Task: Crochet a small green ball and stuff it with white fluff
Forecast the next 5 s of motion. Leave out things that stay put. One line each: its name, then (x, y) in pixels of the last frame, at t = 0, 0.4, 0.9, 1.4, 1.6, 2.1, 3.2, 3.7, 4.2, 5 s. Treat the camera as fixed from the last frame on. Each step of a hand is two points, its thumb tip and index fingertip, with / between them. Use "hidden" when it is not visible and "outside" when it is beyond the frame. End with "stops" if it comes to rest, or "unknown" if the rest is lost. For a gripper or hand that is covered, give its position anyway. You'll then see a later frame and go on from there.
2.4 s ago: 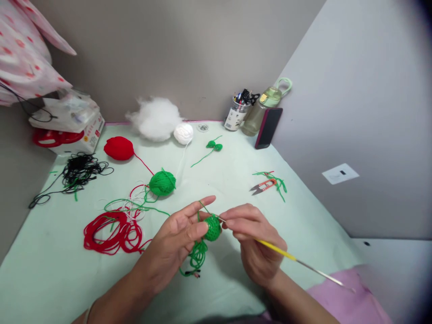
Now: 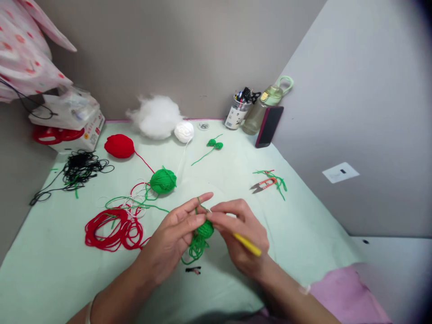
yellow-handled crochet hook: (244, 241) (244, 221) (248, 198) (254, 208) (253, 200) (273, 200) (256, 213) (257, 228) (265, 222) (258, 222)
small green crocheted ball: (205, 229) (209, 226) (201, 225) (203, 229) (200, 231) (193, 219) (201, 226) stops
loose green yarn strand: (194, 249) (193, 245) (186, 238) (188, 241) (188, 242) (185, 233) (188, 237) stops
left hand: (209, 211)/(211, 192) (212, 214)/(210, 191) (206, 208)/(206, 193) (209, 210)/(208, 190) (209, 212)/(210, 194) (201, 202)/(198, 184) (205, 205)/(202, 210) (207, 207)/(202, 210) (207, 206)/(204, 204) (207, 206)/(202, 209)
right hand: (218, 224)/(206, 217) (218, 215)/(207, 211) (231, 200)/(223, 205) (229, 209)/(221, 208) (234, 203)/(226, 207) (246, 201)/(237, 202) (227, 210)/(218, 209) (222, 218)/(212, 215) (232, 212)/(222, 210) (227, 215)/(217, 213)

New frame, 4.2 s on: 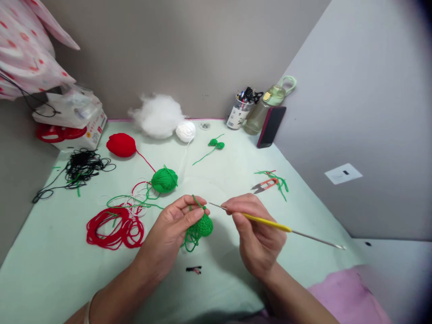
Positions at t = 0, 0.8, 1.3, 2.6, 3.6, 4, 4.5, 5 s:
yellow-handled crochet hook: (267, 222) (260, 223) (259, 226) (262, 217) (255, 212) (245, 226) (237, 219) (254, 220)
small green crocheted ball: (205, 226) (204, 226) (206, 228) (205, 229) (207, 231) (211, 232) (208, 239) (203, 233)
loose green yarn strand: (192, 238) (192, 238) (192, 239) (192, 240) (192, 240) (191, 211) (188, 240) (187, 244)
left hand: (209, 205)/(205, 204) (209, 206)/(204, 209) (210, 207)/(208, 208) (212, 206)/(208, 207) (213, 210)/(211, 205) (215, 217)/(199, 183) (215, 221)/(198, 182) (212, 210)/(203, 184)
right hand: (234, 212)/(224, 210) (228, 215)/(219, 213) (227, 215)/(219, 212) (231, 213)/(222, 211) (228, 211)/(219, 210) (217, 217)/(205, 215) (211, 220)/(201, 219) (225, 215)/(216, 212)

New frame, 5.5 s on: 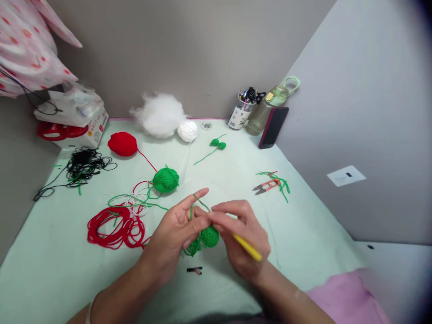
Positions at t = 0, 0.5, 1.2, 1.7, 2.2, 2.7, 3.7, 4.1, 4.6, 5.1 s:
yellow-handled crochet hook: (246, 245) (249, 218) (259, 225) (235, 243) (242, 206) (190, 258) outside (233, 267) (245, 236) (226, 232)
small green crocheted ball: (210, 237) (207, 224) (206, 230) (207, 222) (208, 226) (165, 222) (182, 315) (204, 264) (206, 238) (197, 235)
red thread snips: (267, 186) (267, 186) (267, 186) (267, 186) (267, 186) (262, 188) (243, 241) (248, 211) (253, 220) (259, 231)
loose green yarn strand: (194, 247) (192, 242) (196, 245) (193, 237) (194, 236) (180, 224) (191, 244) (204, 258) stops
left hand: (215, 211)/(205, 186) (214, 212)/(208, 189) (211, 209)/(210, 192) (211, 208)/(209, 192) (212, 211)/(210, 207) (161, 202)/(160, 213) (176, 270)/(174, 269) (209, 241)/(195, 231) (214, 217)/(211, 215) (207, 208)/(204, 218)
right hand: (221, 223)/(208, 219) (217, 215)/(207, 211) (228, 216)/(218, 210) (213, 220)/(200, 214) (220, 206)/(211, 207) (274, 187)/(260, 184) (242, 241)/(226, 226) (251, 204)/(250, 184) (234, 206)/(222, 195) (206, 237)/(212, 238)

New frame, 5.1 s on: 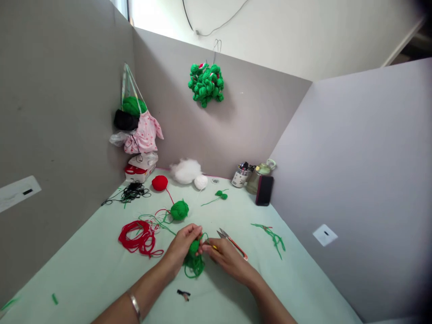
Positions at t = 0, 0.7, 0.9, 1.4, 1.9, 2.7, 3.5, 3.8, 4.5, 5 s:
yellow-handled crochet hook: (215, 248) (233, 235) (235, 235) (233, 238) (231, 234) (216, 235) (218, 233) (213, 236) (232, 222) (208, 247)
small green crocheted ball: (194, 247) (207, 248) (209, 242) (206, 243) (205, 238) (203, 232) (198, 230) (201, 239) (222, 204) (222, 204)
left hand: (205, 225)/(202, 237) (213, 237)/(215, 247) (214, 241)/(215, 241) (214, 239)/(213, 243) (211, 234)/(210, 236) (207, 233)/(204, 235) (196, 225)/(198, 220) (202, 230)/(203, 225) (191, 218)/(194, 215) (183, 210)/(190, 215)
right hand: (201, 245)/(205, 254) (226, 218)/(226, 234) (229, 216)/(228, 232) (228, 219)/(226, 233) (222, 221)/(217, 231) (204, 237)/(199, 232) (206, 231)/(207, 237) (203, 236)/(203, 238) (222, 219)/(220, 216) (192, 253)/(193, 253)

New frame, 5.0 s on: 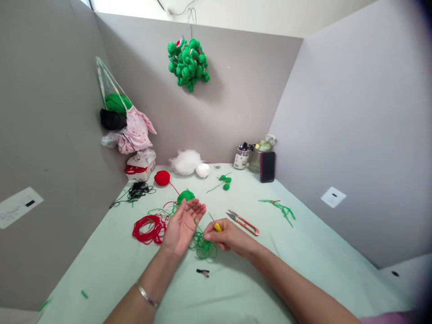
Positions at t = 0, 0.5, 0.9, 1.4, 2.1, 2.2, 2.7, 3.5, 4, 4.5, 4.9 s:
yellow-handled crochet hook: (218, 228) (244, 200) (293, 195) (293, 194) (220, 221) (227, 205) (281, 165) (224, 192) (243, 177) (243, 176) (217, 194)
loose green yarn strand: (205, 245) (220, 232) (212, 191) (209, 203) (208, 244) (213, 234) (207, 190) (201, 227) (230, 213) (182, 170) (208, 220)
left hand: (188, 198)/(195, 201) (215, 220)/(210, 222) (146, 191)/(148, 194) unknown
right hand: (203, 235)/(205, 236) (235, 198)/(234, 202) (288, 178)/(291, 183) (289, 181)/(289, 184) (206, 236)/(202, 227) (212, 214)/(214, 216) (273, 150)/(273, 157) (211, 195)/(213, 205) (229, 176)/(228, 187) (231, 175)/(231, 185) (204, 197)/(207, 206)

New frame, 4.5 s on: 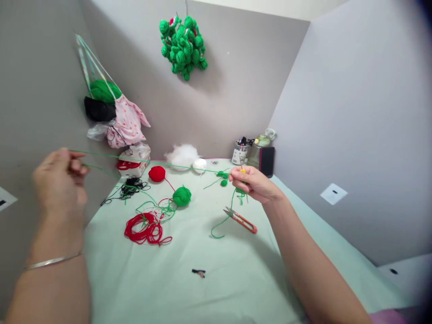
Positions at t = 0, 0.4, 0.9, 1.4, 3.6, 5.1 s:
yellow-handled crochet hook: (242, 173) (214, 192) (217, 189) (203, 197) (252, 202) (229, 212)
loose green yarn strand: (175, 166) (203, 220) (154, 176) (190, 223) (190, 182) (209, 220)
left hand: (77, 145)/(105, 177) (191, 192)/(189, 186) (58, 141)/(92, 166) unknown
right hand: (230, 171)/(229, 181) (199, 196)/(202, 205) (205, 193)/(208, 200) (187, 201)/(194, 210) (243, 189)/(244, 188) (215, 212)/(211, 209)

